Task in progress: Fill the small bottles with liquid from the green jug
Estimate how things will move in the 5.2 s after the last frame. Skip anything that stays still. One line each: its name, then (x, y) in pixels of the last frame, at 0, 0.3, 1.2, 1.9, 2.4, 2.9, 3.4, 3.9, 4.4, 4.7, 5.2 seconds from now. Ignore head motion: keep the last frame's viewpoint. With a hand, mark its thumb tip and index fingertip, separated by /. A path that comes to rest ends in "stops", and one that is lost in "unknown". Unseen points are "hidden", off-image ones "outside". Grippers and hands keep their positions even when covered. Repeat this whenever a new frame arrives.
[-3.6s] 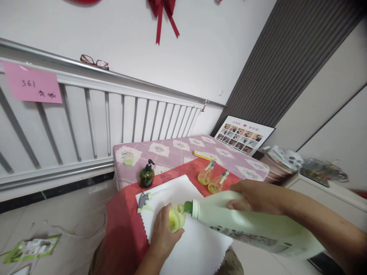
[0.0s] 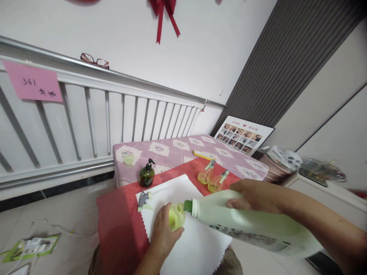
large pale green jug: (252, 224) (252, 224) (253, 223) (252, 224) (252, 224) (252, 224) (252, 224) (252, 223) (251, 223) (251, 224) (228, 207)
right hand: (230, 202)/(237, 203) (229, 201)/(237, 204) (229, 202)/(235, 203) (228, 202)/(234, 202) (229, 202)/(235, 203) (230, 202)/(234, 203) (230, 201)/(234, 203) (229, 201)/(233, 202) (228, 201)/(233, 201) (230, 202)/(233, 204) (230, 187)/(238, 198)

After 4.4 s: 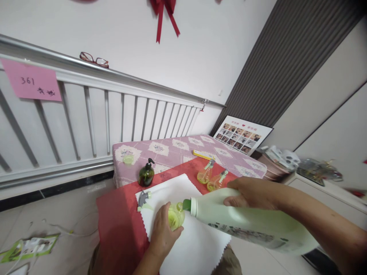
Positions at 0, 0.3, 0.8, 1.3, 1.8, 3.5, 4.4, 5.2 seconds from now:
large pale green jug: (250, 222) (250, 222) (228, 206) (211, 203) (213, 203) (211, 203) (214, 204) (215, 200)
grey and green spray head: (143, 199) (143, 199) (143, 199) (143, 199) (143, 199) hidden (167, 176) (184, 198)
left hand: (178, 227)/(167, 203) (178, 227)/(168, 203) (176, 226)/(166, 203) (174, 226)/(164, 202) (172, 233)/(163, 199) unknown
right hand: (228, 199)/(232, 200) (229, 201)/(232, 203) (229, 186)/(237, 197) (219, 212)/(217, 209) (220, 213)/(218, 210) (220, 213)/(218, 209) (223, 215)/(219, 210) (220, 222)/(220, 213)

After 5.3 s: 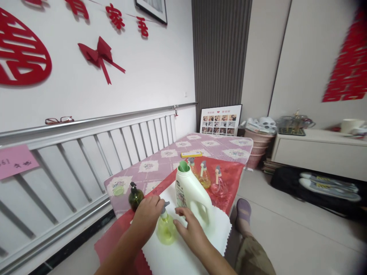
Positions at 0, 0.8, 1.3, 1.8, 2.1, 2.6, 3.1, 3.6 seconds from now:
small yellow-green bottle: (166, 229) (167, 227) (174, 240) (174, 239) (173, 239) (174, 239) (173, 241) hidden
grey and green spray head: (163, 207) (165, 202) (171, 204) (173, 211) (174, 212) (170, 213) (170, 219) (170, 223)
left hand: (159, 208)/(163, 206) (170, 238)/(158, 216) (177, 252)/(167, 223) stops
right hand: (177, 219)/(175, 211) (164, 208)/(164, 206) (168, 212)/(168, 208) (166, 220)/(169, 214) (168, 224)/(167, 217) (167, 225)/(167, 220) (169, 231)/(165, 224) (168, 233)/(169, 228)

